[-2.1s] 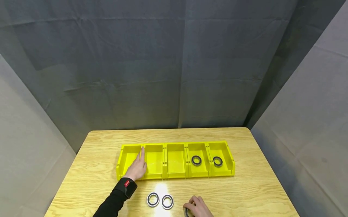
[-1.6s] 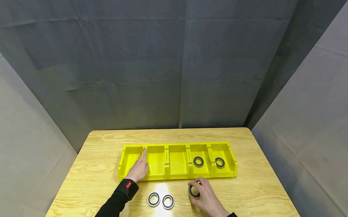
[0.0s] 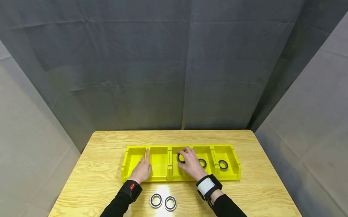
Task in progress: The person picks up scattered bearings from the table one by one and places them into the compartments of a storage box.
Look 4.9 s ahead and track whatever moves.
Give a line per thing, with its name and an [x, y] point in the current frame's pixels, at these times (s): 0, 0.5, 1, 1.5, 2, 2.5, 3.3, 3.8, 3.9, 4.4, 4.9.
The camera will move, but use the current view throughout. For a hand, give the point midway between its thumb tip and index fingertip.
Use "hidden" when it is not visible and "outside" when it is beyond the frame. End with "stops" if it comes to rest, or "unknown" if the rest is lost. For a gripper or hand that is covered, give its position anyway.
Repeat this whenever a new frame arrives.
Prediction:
left hand: [151, 156] [151, 156] [152, 156] [151, 156] [151, 156] [152, 156] [151, 155] [152, 155] [153, 155] [167, 161] [174, 176]
right hand: [179, 158] [177, 157] [177, 158] [178, 163] [178, 157] [190, 151] stops

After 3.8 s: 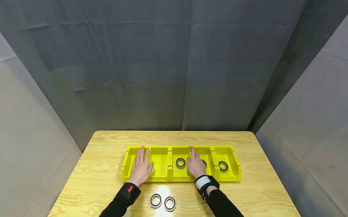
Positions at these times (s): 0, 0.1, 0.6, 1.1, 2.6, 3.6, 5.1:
left hand: [152, 155] [153, 155] [167, 162] [173, 177] [176, 191] [178, 192] [179, 200]

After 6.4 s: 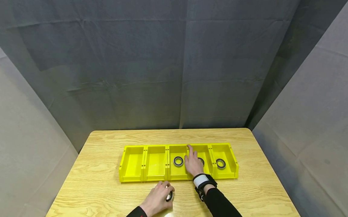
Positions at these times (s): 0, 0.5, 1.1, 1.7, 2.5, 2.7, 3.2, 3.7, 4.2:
metal ring bearing with black seal: [168, 195] [163, 190] [162, 189] [159, 188] [155, 189] [155, 190] [154, 190] stops
left hand: [174, 196] [169, 188] [168, 187] [165, 186] [162, 188] [161, 188] [159, 188] stops

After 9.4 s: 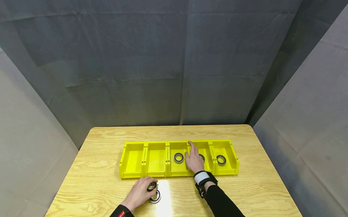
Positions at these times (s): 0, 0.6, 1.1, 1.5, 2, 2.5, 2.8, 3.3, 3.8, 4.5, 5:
right hand: [188, 146] [188, 146] [188, 146] [188, 146] [189, 146] [189, 146] [188, 146] [188, 146] [188, 146] [189, 151] [191, 156]

